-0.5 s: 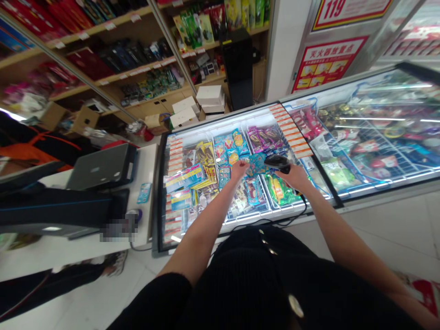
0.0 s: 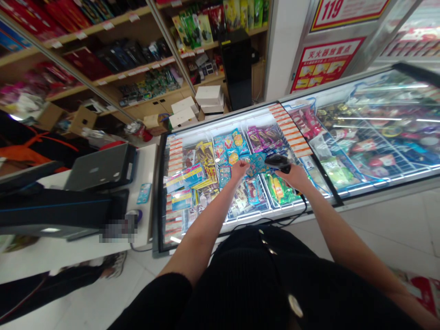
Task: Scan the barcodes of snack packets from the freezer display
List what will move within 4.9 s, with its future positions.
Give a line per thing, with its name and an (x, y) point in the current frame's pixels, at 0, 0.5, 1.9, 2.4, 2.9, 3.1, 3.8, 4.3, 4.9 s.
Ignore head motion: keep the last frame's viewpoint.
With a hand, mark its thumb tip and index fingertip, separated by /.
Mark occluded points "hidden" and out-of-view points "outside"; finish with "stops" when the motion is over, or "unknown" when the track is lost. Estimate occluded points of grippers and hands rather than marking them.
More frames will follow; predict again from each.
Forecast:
black handheld barcode scanner: (277, 162) (271, 162) (267, 162) (281, 160) (286, 160) (284, 160) (283, 160) (280, 161) (260, 161)
teal snack packet: (256, 163) (245, 168) (231, 173) (231, 173) (231, 173) (231, 173) (231, 173) hidden hidden
teal snack packet: hidden hidden (256, 164) (256, 162) (258, 161) (259, 161) (261, 161) (257, 164) (228, 175)
left hand: (250, 165)/(248, 166) (240, 171)/(236, 172) (229, 179)/(227, 178) (254, 166)/(250, 165) unknown
right hand: (276, 172)/(281, 173) (269, 172)/(275, 173) (264, 171)/(271, 171) (279, 170)/(284, 172) (283, 169)/(288, 171) (282, 169)/(287, 170) (281, 169)/(285, 170) (278, 169)/(283, 171) (259, 170)/(265, 170)

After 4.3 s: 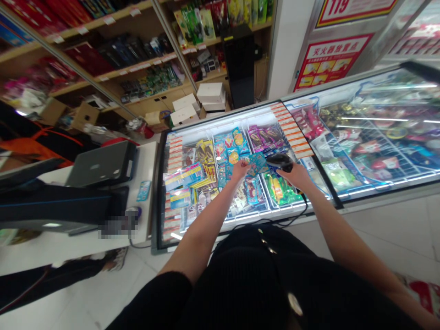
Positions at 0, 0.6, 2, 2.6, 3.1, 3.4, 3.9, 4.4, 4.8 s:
black handheld barcode scanner: (279, 162) (259, 161) (263, 161) (282, 161) (285, 160) (282, 159) (280, 160) (279, 161) (273, 162)
teal snack packet: (256, 164) (227, 175) stops
left hand: (251, 166)/(247, 166) (226, 179)/(221, 178) (225, 179)/(222, 180) (259, 165)/(253, 168) (258, 164)/(254, 167) (252, 163)/(250, 163) (252, 164)/(251, 164) (251, 165)/(249, 165) (245, 168)/(243, 168)
right hand: (277, 171)/(283, 172) (258, 171)/(264, 171) (261, 172)/(268, 170) (280, 169)/(285, 170) (282, 169)/(287, 170) (280, 168)/(284, 168) (278, 168)/(283, 170) (277, 169)/(282, 171) (272, 171)/(277, 171)

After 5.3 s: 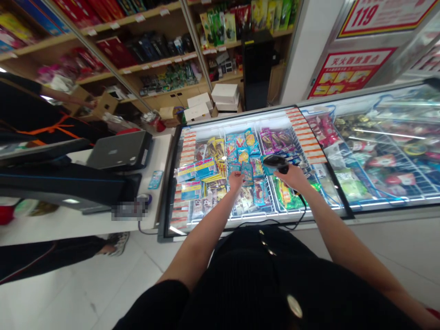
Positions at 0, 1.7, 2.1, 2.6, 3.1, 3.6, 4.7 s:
black handheld barcode scanner: (276, 163) (294, 164) (297, 164) (291, 167) (289, 169) (280, 168) (263, 167)
teal snack packet: (269, 168) (270, 163) (269, 162) (269, 160) (268, 161) (260, 163) (233, 173)
left hand: (246, 174)/(241, 174) (270, 170)/(266, 168) (268, 167)/(266, 167) (262, 160)/(263, 161) (262, 159)/(264, 160) (253, 165)/(254, 165) (229, 181)/(229, 181)
right hand: (274, 172)/(279, 173) (291, 173)/(296, 175) (295, 172)/(299, 175) (290, 176)/(294, 176) (288, 178)/(292, 177) (280, 178)/(284, 176) (261, 176)/(266, 173)

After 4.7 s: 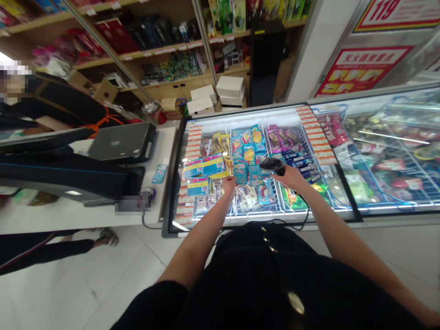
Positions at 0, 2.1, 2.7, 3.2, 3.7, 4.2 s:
black handheld barcode scanner: (273, 166) (302, 167) (297, 170) (295, 171) (286, 168) (276, 165)
teal snack packet: hidden (276, 161) (276, 159) (269, 162) (262, 165) hidden
left hand: (236, 178)/(235, 179) (272, 158)/(273, 161) (272, 154)/(272, 155) unknown
right hand: (271, 175)/(276, 172) (300, 176)/(304, 175) (297, 179)/(300, 177) (295, 180)/(298, 178) (286, 177)/(290, 174) (275, 176)/(280, 172)

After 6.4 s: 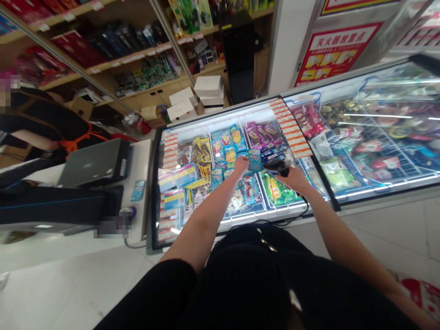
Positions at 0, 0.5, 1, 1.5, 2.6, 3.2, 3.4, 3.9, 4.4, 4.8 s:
black handheld barcode scanner: (276, 166) (273, 170) (272, 171) (259, 169) (246, 169) (262, 167) (268, 166) (277, 165) (276, 166) (271, 169)
teal snack packet: (254, 161) (254, 160) (253, 161) hidden (221, 180) hidden hidden hidden hidden hidden
right hand: (276, 176)/(281, 174) (273, 180)/(278, 176) (272, 181)/(276, 177) (260, 180)/(265, 175) (245, 181)/(252, 177) (261, 178)/(266, 176) (267, 176)/(272, 175) (274, 175)/(280, 174) (274, 176)/(280, 174) (270, 180)/(275, 176)

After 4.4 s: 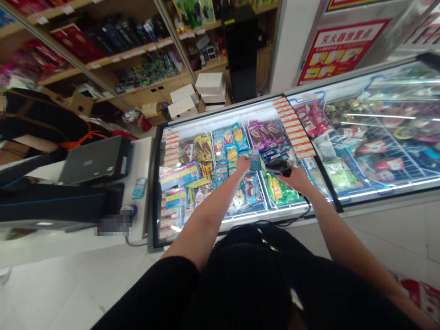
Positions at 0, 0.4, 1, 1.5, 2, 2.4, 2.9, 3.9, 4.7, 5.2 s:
black handheld barcode scanner: (278, 166) (273, 169) (270, 171) (263, 171) (255, 170) (257, 170) (257, 176) (305, 166) (307, 163) (296, 163)
teal snack packet: (254, 160) (252, 159) (249, 161) (240, 174) (233, 178) (233, 178) (233, 178) hidden hidden hidden
left hand: (248, 162)/(250, 162) (245, 158)/(247, 157) (243, 160)/(244, 159) (236, 176)/(238, 176) (228, 178)/(227, 176) (241, 189)/(238, 174) (238, 184)/(232, 170) (263, 153)/(264, 148) unknown
right hand: (277, 176)/(282, 174) (273, 180)/(277, 177) (270, 182)/(275, 178) (263, 181)/(268, 177) (253, 181)/(260, 176) (256, 181)/(262, 176) (255, 187)/(261, 182) (299, 174)/(303, 183) (302, 172)/(304, 179) (291, 173)/(294, 177)

